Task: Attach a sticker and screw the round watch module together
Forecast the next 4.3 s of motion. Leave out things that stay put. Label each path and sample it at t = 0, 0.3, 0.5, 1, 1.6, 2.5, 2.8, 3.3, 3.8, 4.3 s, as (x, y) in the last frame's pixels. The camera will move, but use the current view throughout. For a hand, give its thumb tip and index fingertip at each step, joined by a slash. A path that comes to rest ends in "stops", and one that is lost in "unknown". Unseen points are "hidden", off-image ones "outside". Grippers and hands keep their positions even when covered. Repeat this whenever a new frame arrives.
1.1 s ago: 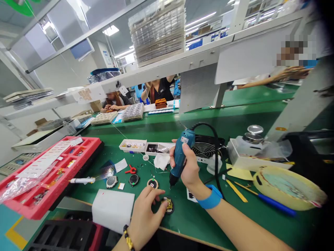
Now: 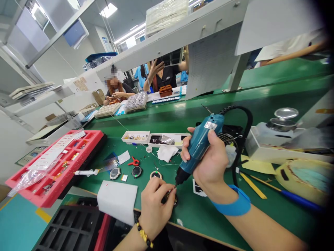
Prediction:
teal electric screwdriver: (199, 146) (199, 147) (199, 147) (199, 147) (202, 147) (201, 147) (201, 146) (201, 146) (194, 148) (190, 150)
left hand: (171, 188)/(175, 189) (171, 189)/(175, 192) (171, 189)/(175, 192) (172, 190)/(175, 193) (171, 190)/(176, 194) (172, 190)/(175, 194) (173, 191)/(176, 195) (167, 188)/(173, 191) (169, 210)/(176, 211) (169, 207)/(175, 209)
right hand: (211, 130)/(190, 131) (212, 130)/(190, 131) (211, 130)/(189, 131) (208, 132)/(187, 133) (212, 134)/(188, 133) (212, 134)/(188, 134) (212, 134)/(187, 134) (210, 134)/(187, 135) (199, 139)/(179, 139) (193, 143)/(174, 143)

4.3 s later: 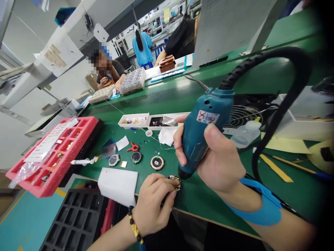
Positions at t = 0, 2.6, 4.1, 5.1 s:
round watch module: (174, 183) (175, 185) (179, 189) (182, 188)
teal electric screwdriver: (201, 130) hidden (169, 155) hidden
left hand: (172, 193)/(179, 195) (169, 201)/(168, 208) (176, 212)/(178, 210) (178, 214)/(182, 210)

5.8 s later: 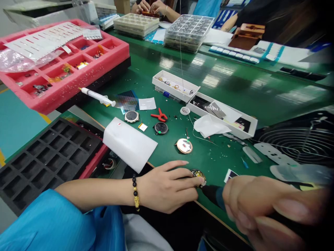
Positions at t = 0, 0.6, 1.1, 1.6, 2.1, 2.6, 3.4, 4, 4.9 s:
left hand: (190, 198)/(192, 195) (202, 181)/(206, 186) (211, 175)/(219, 179) (211, 174)/(213, 176) (210, 174)/(211, 177) (211, 174)/(212, 177) (208, 174)/(210, 177) (205, 174)/(210, 178) (203, 176)/(209, 172)

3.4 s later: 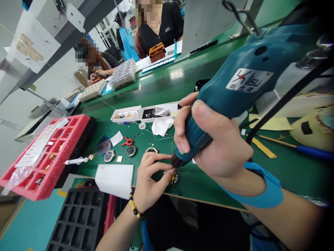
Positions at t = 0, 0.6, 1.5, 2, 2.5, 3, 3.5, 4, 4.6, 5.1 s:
round watch module: (173, 178) (173, 178) (173, 178) (169, 176) (169, 176) (170, 177) (171, 177) (174, 185) stops
teal electric screwdriver: (227, 98) (227, 96) (221, 102) (210, 105) (200, 111) (198, 112) (179, 123) (178, 119) (173, 122) (173, 122)
left hand: (173, 169)/(175, 171) (171, 171)/(175, 172) (172, 173)/(171, 167) (174, 186)/(174, 173) (171, 184)/(176, 173) (173, 183)/(175, 174) (175, 184)/(175, 175) (180, 196)/(181, 184) stops
right hand: (197, 97)/(187, 115) (197, 96)/(185, 110) (191, 98)/(182, 105) (178, 110)/(171, 114) (170, 117)/(167, 118) (167, 124)/(164, 124) (155, 137)/(158, 136) (156, 131)/(160, 130) (154, 132)/(157, 133) (156, 133)/(157, 134)

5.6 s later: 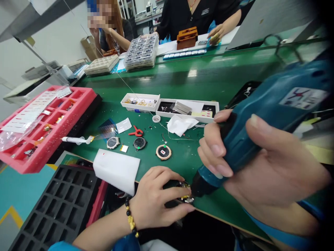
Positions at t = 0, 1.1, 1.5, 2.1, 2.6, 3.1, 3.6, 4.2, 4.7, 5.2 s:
teal electric screwdriver: (264, 122) (276, 128) (307, 123) (283, 125) (289, 123) (302, 134) (299, 133) (278, 131) (263, 138) (293, 115)
left hand: (196, 207)/(191, 194) (192, 199)/(189, 194) (195, 204)/(194, 192) (189, 195)/(189, 194) (191, 199)/(189, 193) (196, 207)/(192, 191) (197, 208)/(193, 191) (199, 210)/(193, 192) (196, 206)/(192, 191) (192, 205)/(191, 189)
right hand: (250, 115)/(220, 124) (245, 122)/(219, 129) (248, 131)/(224, 131) (248, 119)/(222, 127) (253, 120)/(221, 128) (219, 146)/(211, 139) (212, 146)/(212, 140) (199, 147)/(205, 147) (186, 152)/(191, 150) (218, 124)/(218, 125)

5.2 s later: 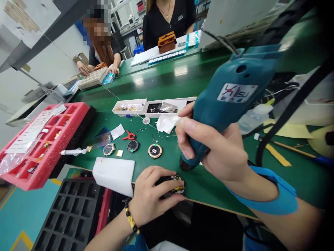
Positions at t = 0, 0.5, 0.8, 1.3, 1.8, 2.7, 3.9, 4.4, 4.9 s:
round watch module: (177, 185) (177, 185) (175, 174) (173, 167) stops
teal electric screwdriver: (223, 105) (243, 93) (239, 95) (251, 87) (252, 94) (256, 98) (214, 108) (209, 112) (213, 113)
left hand: (185, 197)/(183, 182) (183, 195)/(181, 179) (180, 180)/(178, 167) (181, 168)/(178, 157) (179, 163)/(180, 165) (175, 162)/(176, 163) (173, 174)/(178, 167) stops
right hand: (179, 119)/(180, 120) (186, 105)/(190, 107) (188, 102)/(190, 105) (205, 88)/(204, 97) (207, 93)/(205, 100) (211, 94)/(200, 104) (176, 120)/(179, 116) (172, 124)/(176, 119) (172, 127)/(177, 135)

